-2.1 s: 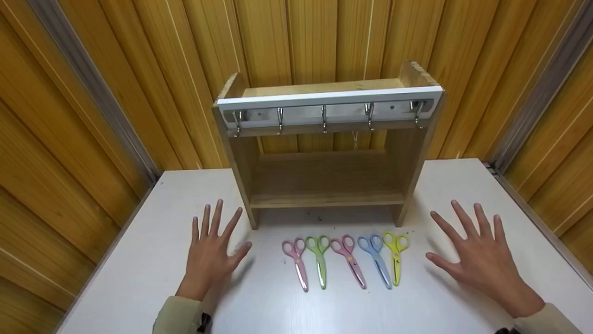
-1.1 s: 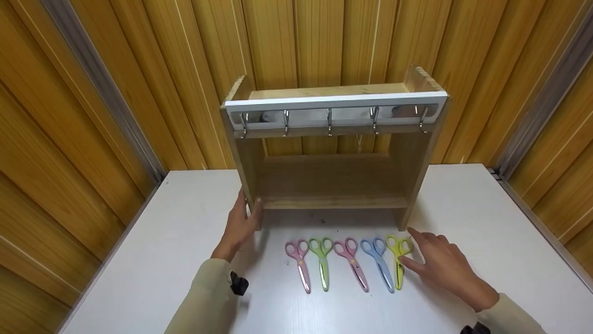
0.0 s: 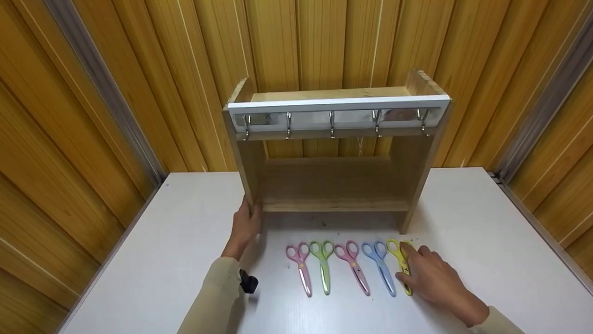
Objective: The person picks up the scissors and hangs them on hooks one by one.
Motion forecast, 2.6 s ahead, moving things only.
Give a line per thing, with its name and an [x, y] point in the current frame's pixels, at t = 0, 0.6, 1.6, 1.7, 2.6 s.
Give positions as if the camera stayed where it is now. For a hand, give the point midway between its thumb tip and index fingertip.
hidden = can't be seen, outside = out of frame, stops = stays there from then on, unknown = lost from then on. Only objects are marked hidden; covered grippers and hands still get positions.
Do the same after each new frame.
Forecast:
yellow scissors: [403, 263] [409, 258] [411, 257] [411, 257] [420, 204]
right hand: [404, 265] [421, 275] [427, 274] [427, 274] [441, 218]

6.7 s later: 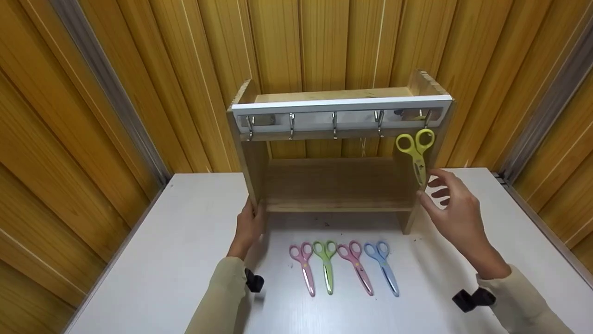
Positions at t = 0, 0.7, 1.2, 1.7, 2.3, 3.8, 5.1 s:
blue scissors: [384, 263] [384, 263] [384, 263] [384, 263] [384, 259] [381, 254] [383, 164]
right hand: [429, 185] [417, 223] [399, 250] [392, 265] [394, 277] [399, 269] [401, 183]

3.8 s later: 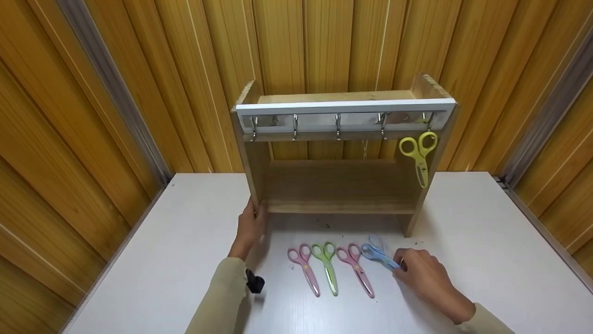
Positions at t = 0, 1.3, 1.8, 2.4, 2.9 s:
blue scissors: [383, 257] [386, 167] [382, 156] [378, 159] [378, 159]
right hand: [400, 272] [404, 186] [392, 176] [388, 179] [386, 179]

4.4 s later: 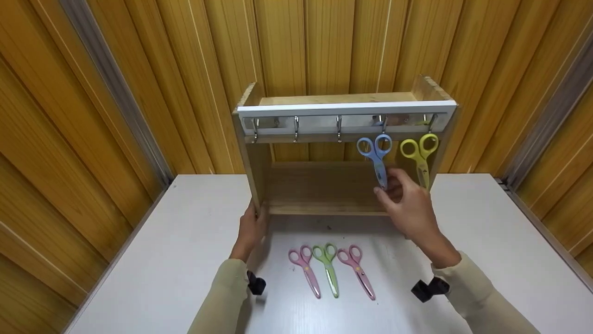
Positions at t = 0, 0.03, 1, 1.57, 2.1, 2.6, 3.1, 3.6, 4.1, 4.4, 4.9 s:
right hand: [384, 185] [385, 186] [380, 245] [370, 271] [372, 285] [379, 281] stops

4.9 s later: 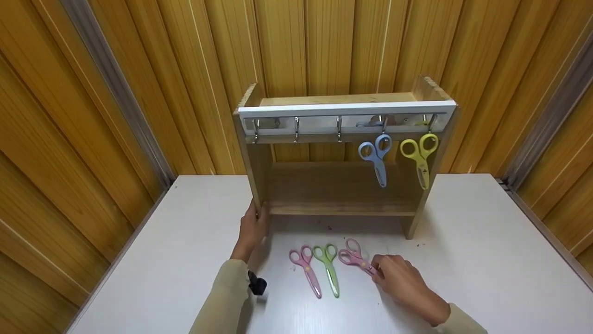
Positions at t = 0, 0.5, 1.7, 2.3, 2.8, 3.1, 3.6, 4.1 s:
pink scissors: [359, 262] [365, 244] [346, 190] [342, 165] stops
right hand: [378, 279] [388, 260] [371, 206] [359, 187] [351, 186] [350, 187] [350, 187] [347, 184]

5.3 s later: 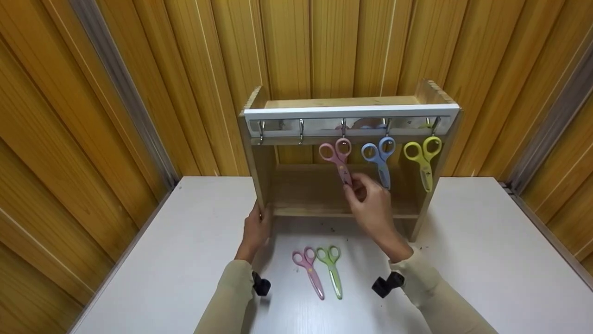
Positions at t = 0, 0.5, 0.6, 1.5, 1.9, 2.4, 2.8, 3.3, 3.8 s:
right hand: [351, 186] [350, 197] [350, 204] [336, 265] [333, 272] [333, 276] [333, 277] [340, 278] [356, 282]

